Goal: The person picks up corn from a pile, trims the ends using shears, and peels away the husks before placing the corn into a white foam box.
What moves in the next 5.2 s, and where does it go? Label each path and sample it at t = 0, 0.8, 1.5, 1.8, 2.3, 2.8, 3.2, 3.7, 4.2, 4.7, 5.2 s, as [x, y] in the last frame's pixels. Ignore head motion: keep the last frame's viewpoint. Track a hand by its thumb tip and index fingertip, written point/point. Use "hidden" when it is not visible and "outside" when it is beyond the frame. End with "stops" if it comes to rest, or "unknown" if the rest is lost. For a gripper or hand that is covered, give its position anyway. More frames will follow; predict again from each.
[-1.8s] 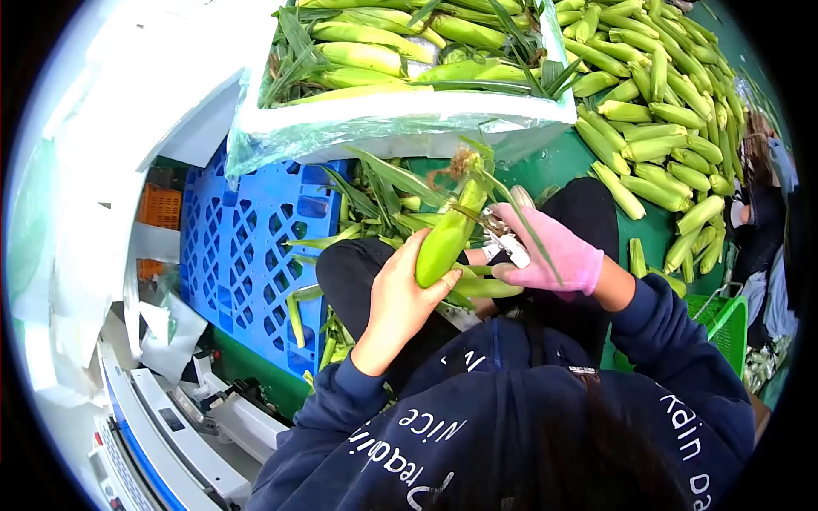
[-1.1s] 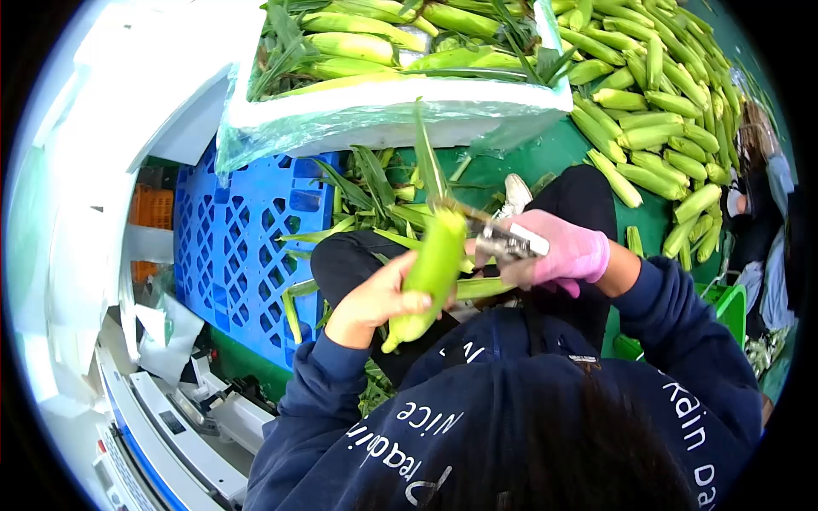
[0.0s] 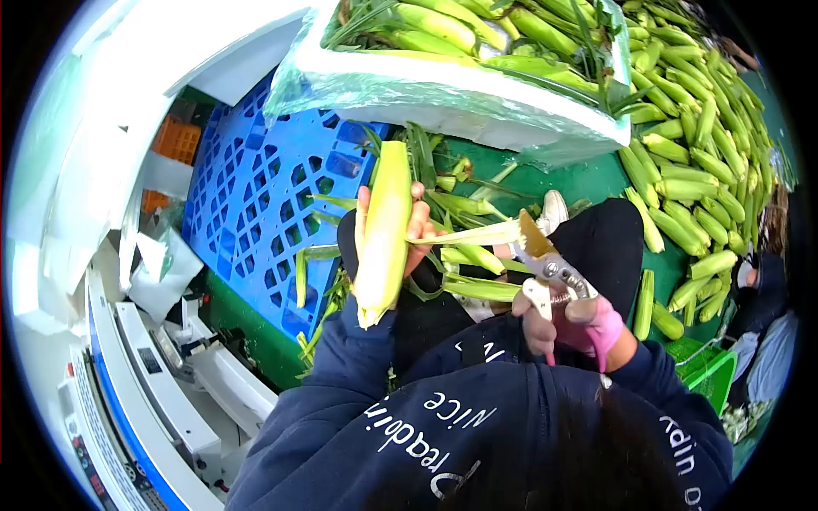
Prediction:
pruning shears with pink handles: [550, 273] [515, 238] [586, 250] [560, 250] [572, 254] [647, 233] [773, 237] [593, 267] [575, 270] [594, 269] [539, 265]
ear of corn in green husk: [385, 233] [428, 225] [526, 258] [522, 268] [549, 245] [573, 235] [727, 177] hidden hidden hidden hidden
ear of corn in green husk: outside outside outside outside outside outside outside outside outside [526, 66] [466, 243]
left hand: [361, 185]/[421, 185] [419, 200]/[433, 186] [523, 281]/[542, 238] [519, 288]/[540, 250] [541, 256]/[526, 256] [541, 204]/[554, 212] [512, 296]/[542, 273] [485, 51]/[494, 43] outside [549, 49]/[517, 26] [480, 214]/[479, 207]
right hand: [572, 308]/[524, 295] [542, 237]/[480, 242] [573, 280]/[568, 258] [555, 282]/[550, 267] [563, 268]/[575, 238] [636, 248]/[613, 207] [768, 227]/[764, 205] [595, 276]/[569, 270] [574, 278]/[552, 272] [591, 280]/[570, 263] [531, 295]/[526, 260]

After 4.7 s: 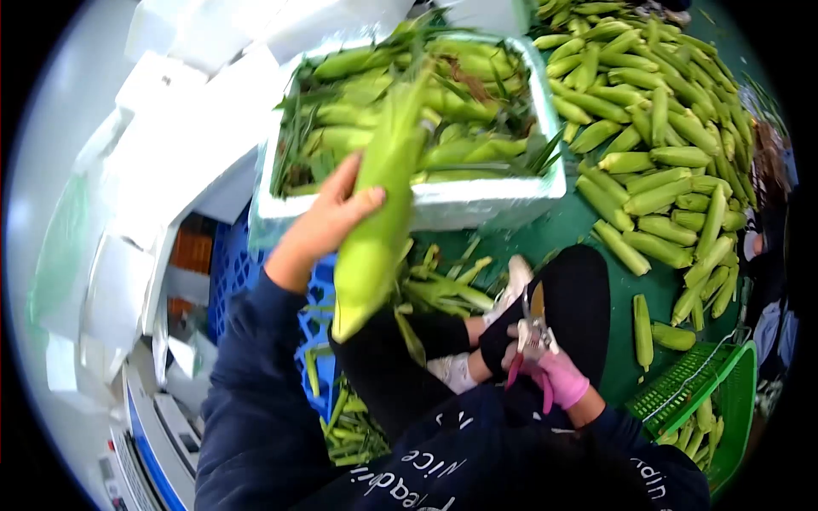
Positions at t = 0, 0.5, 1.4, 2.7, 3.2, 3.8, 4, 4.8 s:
pruning shears with pink handles: [534, 337] [466, 351] [472, 344] [385, 375] [459, 318] [453, 316] [450, 348] [486, 327]
ear of corn in green husk: [380, 211] [401, 343] [372, 366] [329, 373] [360, 361] [381, 377] [394, 341] [453, 352]
left hand: [388, 191]/[383, 157] [403, 322]/[412, 310] [363, 352]/[394, 329] [299, 337]/[330, 320] [355, 356]/[367, 335] [394, 354]/[383, 328] [408, 353]/[384, 342] [470, 370]/[457, 321]
right hand: [527, 351]/[512, 336] [458, 379]/[457, 347] [467, 378]/[453, 348] [393, 400]/[375, 383] [449, 341]/[445, 328] [443, 350]/[440, 324] [456, 368]/[447, 324] [468, 353]/[463, 338]

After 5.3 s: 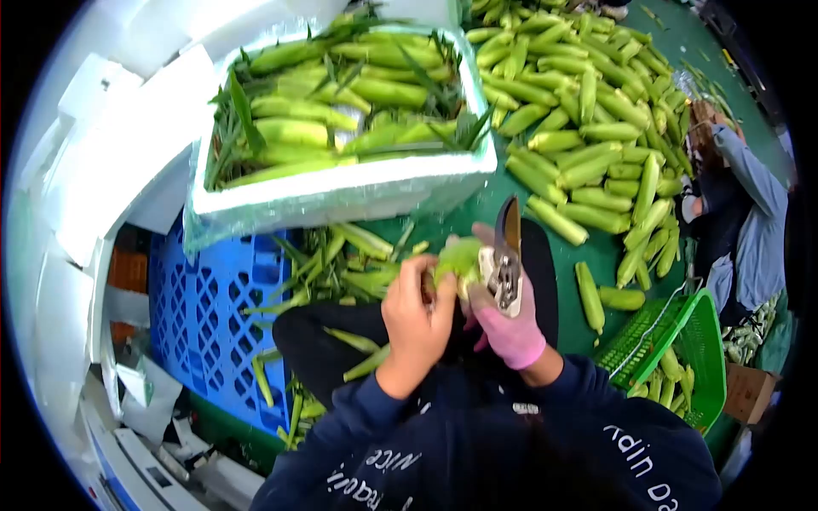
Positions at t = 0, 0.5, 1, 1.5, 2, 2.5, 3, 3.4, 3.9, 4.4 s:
pruning shears with pink handles: [504, 271] [584, 207] [525, 250] [478, 320] [459, 278] [395, 318] [408, 311] [397, 322] [396, 309] [396, 323]
ear of corn in green husk: [459, 264] [529, 229] [630, 96] hidden hidden hidden hidden hidden hidden hidden
ear of corn in green husk: [396, 135] [396, 135] [396, 135] [420, 129] [294, 265] [337, 354] [304, 348] [302, 293] [326, 299] [340, 306]
left hand: [448, 277]/[432, 261] [460, 258]/[444, 223] [350, 280]/[356, 266] [424, 145]/[413, 112] [260, 231]/[294, 226] [326, 346]/[355, 326] [281, 362]/[322, 326] [247, 307]/[259, 285] [279, 319]/[293, 295] [283, 320]/[309, 300]
right hand: [473, 289]/[478, 232] [586, 203]/[575, 186] [528, 250]/[511, 245] [481, 343]/[458, 333] [454, 317]/[435, 286] [402, 354]/[375, 309] [405, 343]/[398, 331] [388, 354]/[389, 329] [385, 338]/[386, 301] [391, 338]/[396, 310]

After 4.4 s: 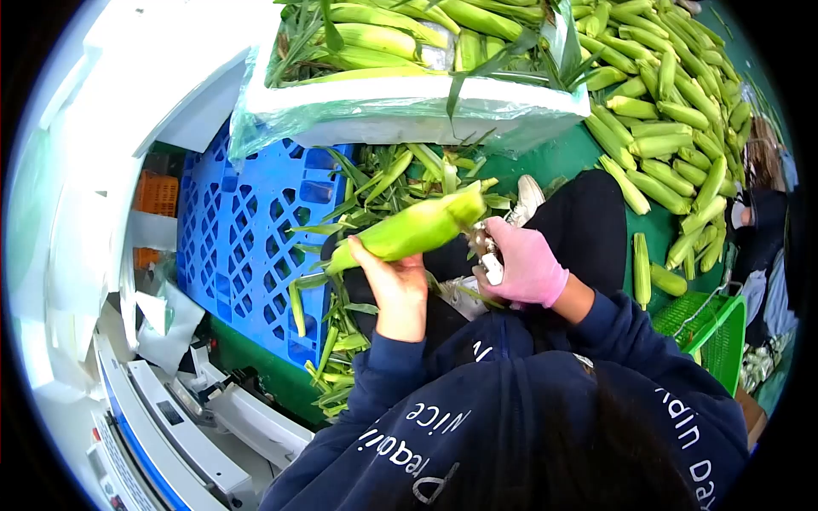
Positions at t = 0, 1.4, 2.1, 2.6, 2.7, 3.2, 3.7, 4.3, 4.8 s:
pruning shears with pink handles: [486, 253] [475, 237] [533, 182] [508, 197] [517, 202] [578, 200] [604, 202] [754, 135] [581, 255]
ear of corn in green husk: [412, 230] [432, 233] [359, 257] [444, 241] [462, 238] [525, 211] [528, 215] [711, 86] hidden
left hand: [347, 239]/[379, 218] [444, 258]/[418, 238] [299, 245]/[344, 222] [430, 250]/[431, 207] [456, 248]/[451, 201] [443, 193]/[423, 186] [484, 202]/[502, 202] [397, 28]/[394, 26] [355, 4]/outside
right hand: [478, 270]/[487, 239] [490, 255]/[492, 224] [520, 191]/[521, 173] [484, 225]/[478, 226] [492, 233]/[485, 225] [549, 219]/[544, 200] [596, 205]/[573, 192] [747, 127]/[740, 112] [576, 264]/[561, 254]

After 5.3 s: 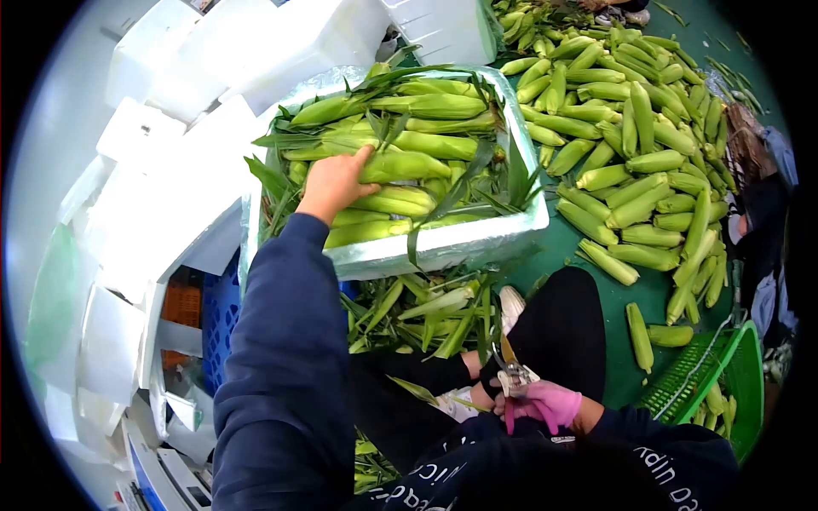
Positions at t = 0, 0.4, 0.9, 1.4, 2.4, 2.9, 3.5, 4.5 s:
pruning shears with pink handles: [514, 379] [481, 347] [473, 366] [432, 390] [454, 377] [479, 398] [485, 369] [608, 271]
ear of corn in green husk: [390, 166] [374, 318] [431, 370] [408, 377] [426, 375] [422, 411] [427, 397] [539, 299]
left hand: [377, 187]/[364, 150] [354, 362]/[381, 337] [429, 425]/[404, 382] [390, 426]/[395, 384] [387, 372]/[372, 346] [409, 408]/[443, 403] [441, 421]/[420, 379] [448, 337]/[444, 308]
right hand: [513, 391]/[498, 387] [469, 378]/[466, 325] [483, 387]/[476, 356] [432, 414]/[418, 404] [433, 402]/[436, 372] [477, 425]/[486, 420] [466, 400]/[463, 396] [594, 287]/[582, 269]

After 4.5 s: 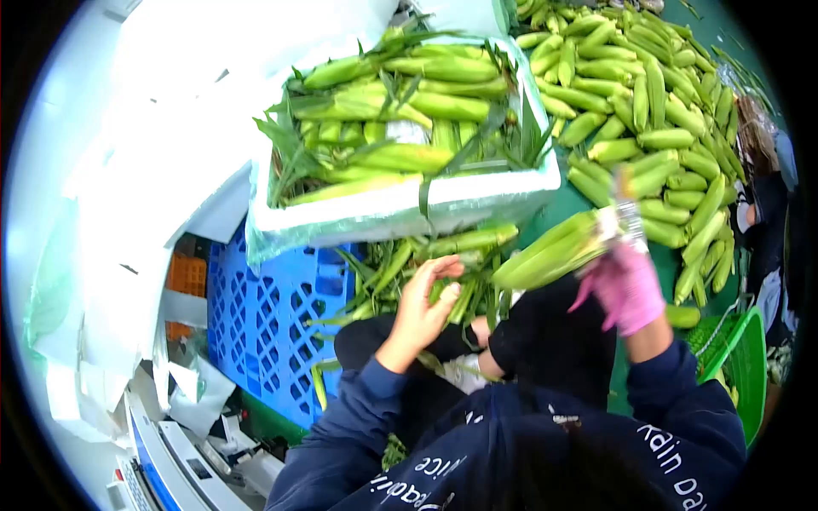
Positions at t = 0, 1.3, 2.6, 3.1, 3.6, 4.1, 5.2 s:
pruning shears with pink handles: [622, 224] [462, 329] [475, 324] [459, 336] [468, 405] [464, 348] [534, 315]
ear of corn in green husk: hidden [399, 323] [403, 372] [397, 312] [405, 355] [373, 394] [474, 333]
left hand: [459, 287]/[455, 259] [412, 316]/[388, 294] [385, 362]/[426, 351] [345, 328]/[365, 308] [367, 312]/[412, 309] [347, 379]/[385, 367] [379, 310]/[406, 289]
right hand: [609, 238]/[596, 222] [460, 360]/[458, 318] [464, 364]/[456, 340] [443, 363]/[455, 312] [473, 431]/[457, 417] [464, 337]/[459, 343] [514, 338]/[501, 315]

